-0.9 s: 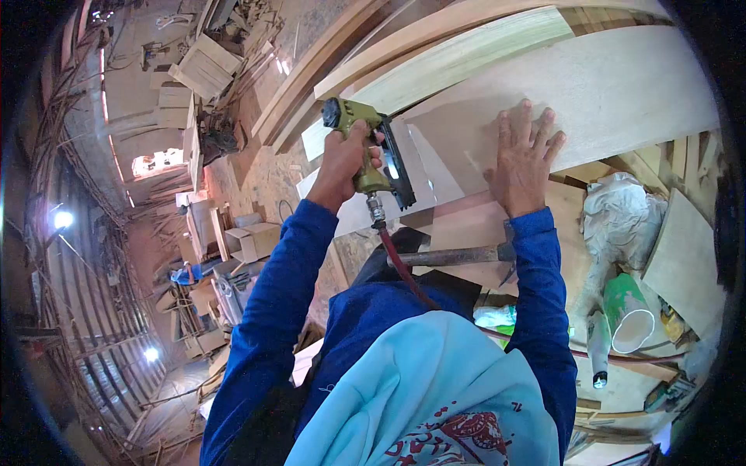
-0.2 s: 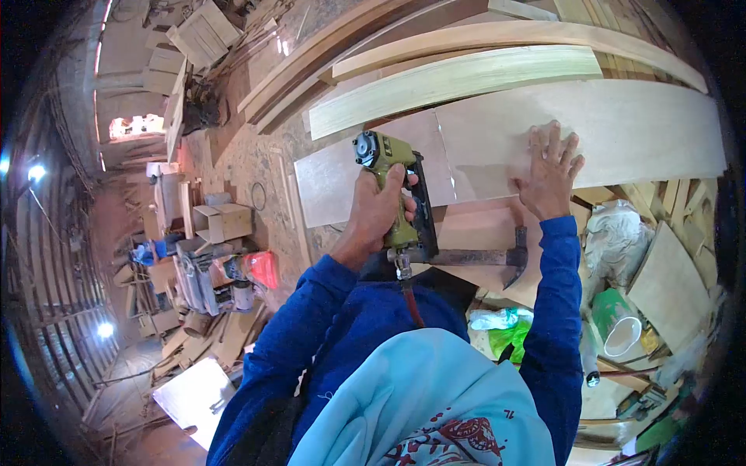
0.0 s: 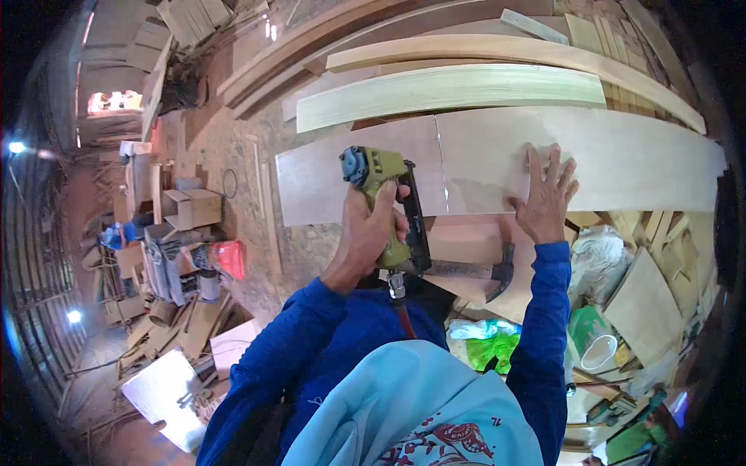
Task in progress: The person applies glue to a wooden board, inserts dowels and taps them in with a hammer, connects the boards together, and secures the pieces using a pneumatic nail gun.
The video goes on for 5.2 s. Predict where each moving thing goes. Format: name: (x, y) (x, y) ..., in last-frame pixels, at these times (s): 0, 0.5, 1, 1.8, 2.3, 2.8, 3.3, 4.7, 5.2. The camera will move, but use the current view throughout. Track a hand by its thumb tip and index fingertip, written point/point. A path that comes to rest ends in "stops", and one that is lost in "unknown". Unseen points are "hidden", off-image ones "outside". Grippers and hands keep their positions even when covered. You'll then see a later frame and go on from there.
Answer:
green pneumatic nail gun: (388, 204) (367, 179) (369, 183) (426, 250) (429, 246) (428, 239) (434, 234) (441, 232) (442, 228)
left hand: (392, 182)/(394, 181) (371, 175)/(377, 169) (376, 183)/(382, 178) (435, 235)/(433, 230) (440, 232)/(436, 228) (440, 224)/(436, 220) (448, 221)/(443, 220) (455, 216)/(448, 217) (453, 217)/(445, 214)

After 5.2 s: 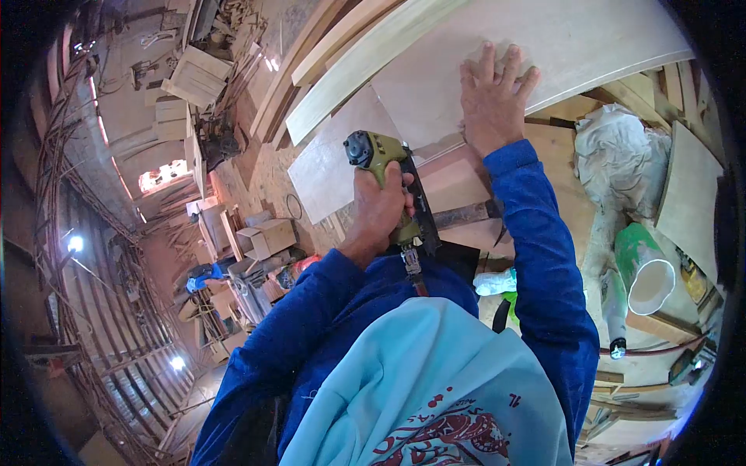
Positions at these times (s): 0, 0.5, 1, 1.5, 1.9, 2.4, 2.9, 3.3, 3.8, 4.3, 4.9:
green pneumatic nail gun: (393, 179) (346, 188) (335, 180) (354, 152) (362, 142) (365, 140) (354, 156) (292, 194) (264, 224) (288, 207) (354, 158)
left hand: (396, 165)/(395, 165) (338, 169)/(352, 167) (336, 170)/(341, 167) (355, 141)/(358, 139) (365, 127)/(367, 128) (367, 124)/(370, 125) (344, 144)/(356, 147) (278, 189)/(295, 183) (263, 228)/(268, 212) (290, 208)/(294, 195) (352, 158)/(355, 153)
right hand: (471, 103)/(471, 60) (474, 117)/(466, 60) (475, 119)/(460, 58) (475, 121)/(460, 57) (472, 122)/(463, 58) (474, 118)/(464, 55) (474, 121)/(462, 57) (476, 117)/(465, 60) (363, 209)/(365, 201) (450, 257)/(461, 254) (467, 233)/(474, 236)

